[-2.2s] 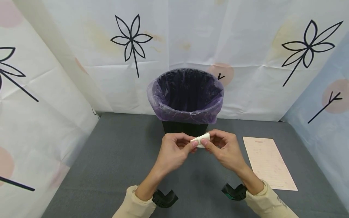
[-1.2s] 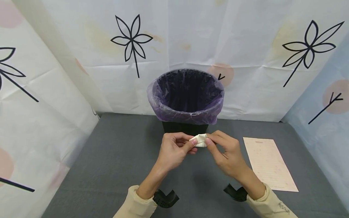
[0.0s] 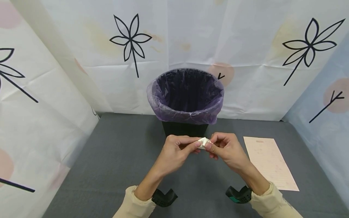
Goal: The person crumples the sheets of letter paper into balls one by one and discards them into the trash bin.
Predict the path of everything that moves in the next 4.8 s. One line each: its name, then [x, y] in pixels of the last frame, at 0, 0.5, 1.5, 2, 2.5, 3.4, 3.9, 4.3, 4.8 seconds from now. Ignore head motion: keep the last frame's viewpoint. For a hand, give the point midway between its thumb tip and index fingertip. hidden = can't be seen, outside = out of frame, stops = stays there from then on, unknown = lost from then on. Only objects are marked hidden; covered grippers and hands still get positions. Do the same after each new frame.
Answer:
crumpled cream letter paper: [203, 143] [199, 142] [199, 133] [199, 123] [200, 88] [193, 42] [192, 53] hidden hidden
left hand: [203, 143] [200, 144] [198, 135] [197, 125] [198, 91] [190, 37] [188, 50] [189, 52] [188, 61]
right hand: [206, 148] [203, 146] [203, 139] [202, 129] [204, 93] [193, 44] [192, 53] [194, 57] [200, 63]

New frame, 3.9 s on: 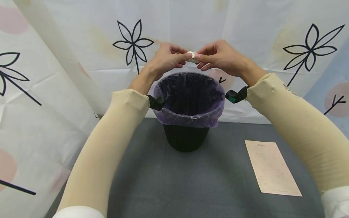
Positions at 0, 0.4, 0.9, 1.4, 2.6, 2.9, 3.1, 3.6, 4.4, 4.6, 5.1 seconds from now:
left hand: [190, 54] [190, 56] [189, 65] [196, 84] [221, 155] [226, 163] [228, 166] [230, 167] [235, 165] [237, 164] [242, 163]
right hand: [193, 58] [195, 61] [201, 67] [219, 85] [239, 143] [246, 148] [251, 151] [268, 157] [281, 160] stops

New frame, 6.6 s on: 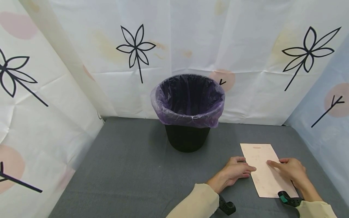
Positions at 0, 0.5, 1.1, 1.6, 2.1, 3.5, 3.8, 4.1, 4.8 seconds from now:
peach and cream letter paper sheet: [267, 170] [266, 170] [253, 165] [241, 159] [223, 153] [192, 159] [195, 161] stops
left hand: [252, 165] [248, 163] [238, 160] [223, 155] [205, 152] [172, 146] [173, 146] [172, 145] [178, 148]
right hand: [277, 164] [279, 164] [267, 160] [257, 158] [240, 151] [210, 148] [212, 146] [212, 144] [214, 140]

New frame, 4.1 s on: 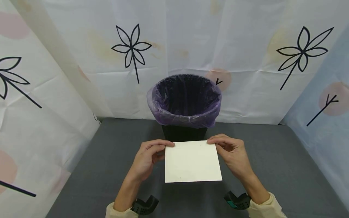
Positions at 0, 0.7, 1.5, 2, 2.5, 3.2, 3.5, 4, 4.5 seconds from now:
peach and cream letter paper sheet: [193, 161] [193, 159] [194, 159] [197, 159] [197, 149] [198, 146] [198, 148] [196, 154] [198, 152]
left hand: [169, 145] [175, 149] [183, 153] [189, 155] [183, 147] [182, 144] [182, 143] [182, 145] [182, 139]
right hand: [209, 144] [211, 139] [206, 145] [202, 147] [211, 143] [209, 142] [209, 144] [209, 146] [212, 144]

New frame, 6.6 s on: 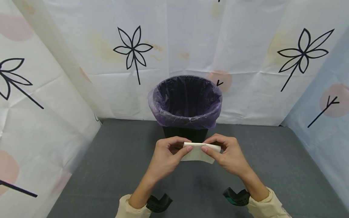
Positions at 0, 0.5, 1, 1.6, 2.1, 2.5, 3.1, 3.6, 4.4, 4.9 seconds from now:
left hand: [192, 147] [192, 149] [194, 149] [194, 147] [191, 149] [191, 146] [196, 151] [200, 152] [195, 147] [196, 149]
right hand: [202, 148] [199, 150] [200, 149] [201, 149] [203, 147] [203, 144] [205, 137] [205, 138] [202, 141] [201, 146]

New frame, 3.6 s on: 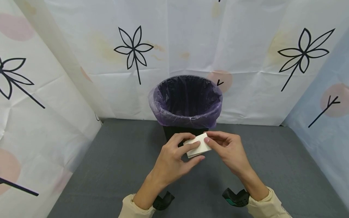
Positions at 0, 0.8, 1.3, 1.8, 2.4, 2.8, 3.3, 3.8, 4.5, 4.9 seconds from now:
left hand: [200, 151] [195, 146] [196, 148] [194, 147] [194, 144] stops
right hand: [205, 137] [202, 140] [201, 146] [201, 145] [201, 144] stops

